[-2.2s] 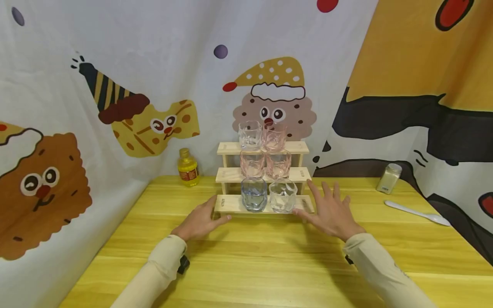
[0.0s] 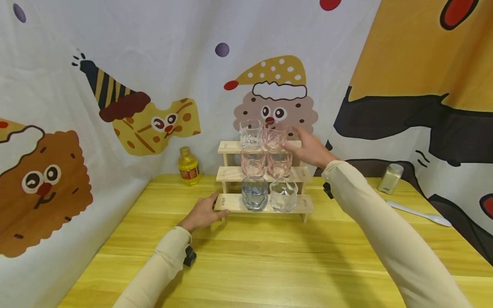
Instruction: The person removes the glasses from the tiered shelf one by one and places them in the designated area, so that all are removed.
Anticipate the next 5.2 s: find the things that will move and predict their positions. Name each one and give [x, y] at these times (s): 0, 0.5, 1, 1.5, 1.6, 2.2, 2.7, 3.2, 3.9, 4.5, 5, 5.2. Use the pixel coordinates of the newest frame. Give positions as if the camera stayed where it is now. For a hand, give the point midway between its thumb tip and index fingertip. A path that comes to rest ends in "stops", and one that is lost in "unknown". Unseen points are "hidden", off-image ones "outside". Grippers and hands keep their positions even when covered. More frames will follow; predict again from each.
pink glass tumbler: [275, 137] [275, 137] [275, 136] [276, 137] [275, 136] [276, 136] [277, 134] [289, 131] [308, 134] [326, 144] [330, 162] [329, 168]
right hand: [288, 134] [283, 126] [278, 126] [280, 127] [279, 127] [279, 127] [281, 124] [293, 120] [312, 123] [332, 134] [337, 152] [336, 159]

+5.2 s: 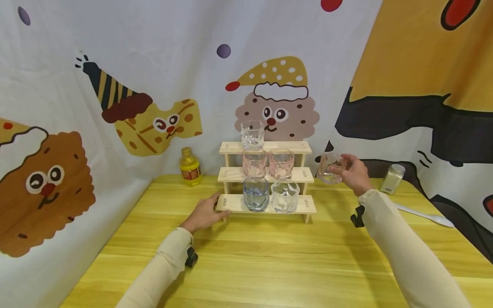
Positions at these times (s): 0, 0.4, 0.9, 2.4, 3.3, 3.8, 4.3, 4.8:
pink glass tumbler: [330, 169] [330, 177] [327, 181] stops
right hand: [337, 159] [337, 171] [333, 175] [332, 166] [303, 145] [280, 135] [265, 129] [257, 126]

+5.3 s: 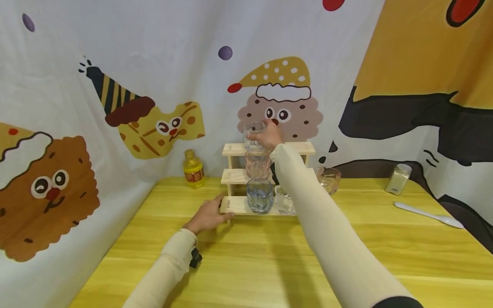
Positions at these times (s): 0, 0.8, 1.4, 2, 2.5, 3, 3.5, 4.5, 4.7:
clear glass tumbler: [256, 137] [258, 133] [274, 129] [305, 135] [333, 149] [350, 162] [361, 175] [356, 186] [355, 186]
right hand: [256, 126] [260, 122] [275, 118] [305, 124] [335, 137] [352, 152] [364, 165] [359, 180] [360, 179]

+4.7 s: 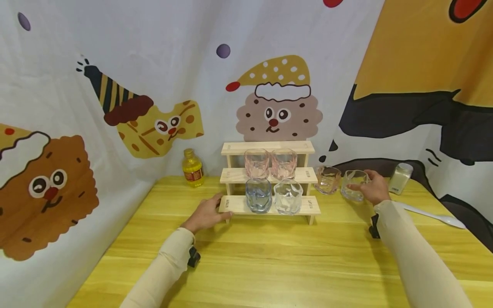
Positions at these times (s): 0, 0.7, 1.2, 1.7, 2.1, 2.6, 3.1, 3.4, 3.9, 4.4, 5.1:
pink glass tumbler: [284, 164] [284, 164] [284, 164] [284, 164] [284, 164] [283, 163] [286, 163] [293, 162] [307, 162] [325, 168] [340, 180]
right hand: [360, 179] [361, 174] [342, 165] [303, 164] [292, 160] [285, 157] [288, 157] [294, 155] [310, 153] [326, 158] [342, 169]

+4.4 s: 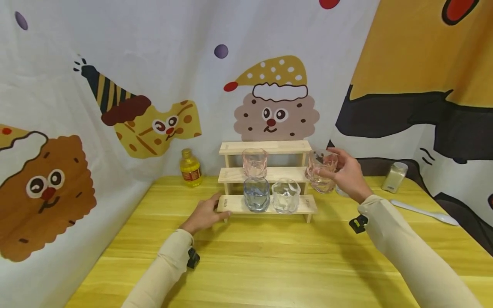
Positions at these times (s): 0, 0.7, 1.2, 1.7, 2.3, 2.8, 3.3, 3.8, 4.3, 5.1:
pink glass tumbler: [322, 167] [336, 179] [334, 192] [330, 197] stops
right hand: [323, 157] [339, 168] [335, 186] [329, 193] [327, 192] [329, 187] [310, 172] [276, 159] [261, 156] [256, 157]

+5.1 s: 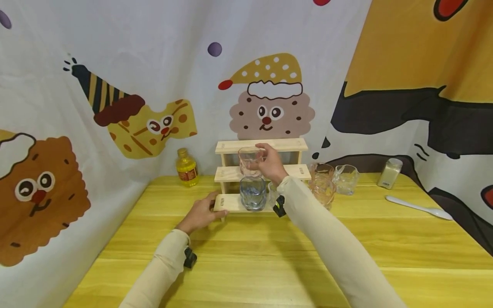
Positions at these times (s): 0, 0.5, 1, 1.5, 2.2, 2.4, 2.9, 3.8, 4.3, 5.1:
pink glass tumbler: [251, 162] [258, 158] [277, 160] [306, 167] [346, 184] [354, 188] [354, 195] [350, 196] stops
right hand: [252, 155] [259, 151] [278, 151] [307, 158] [348, 176] [358, 181] [356, 189] [353, 190] [350, 181] [287, 192]

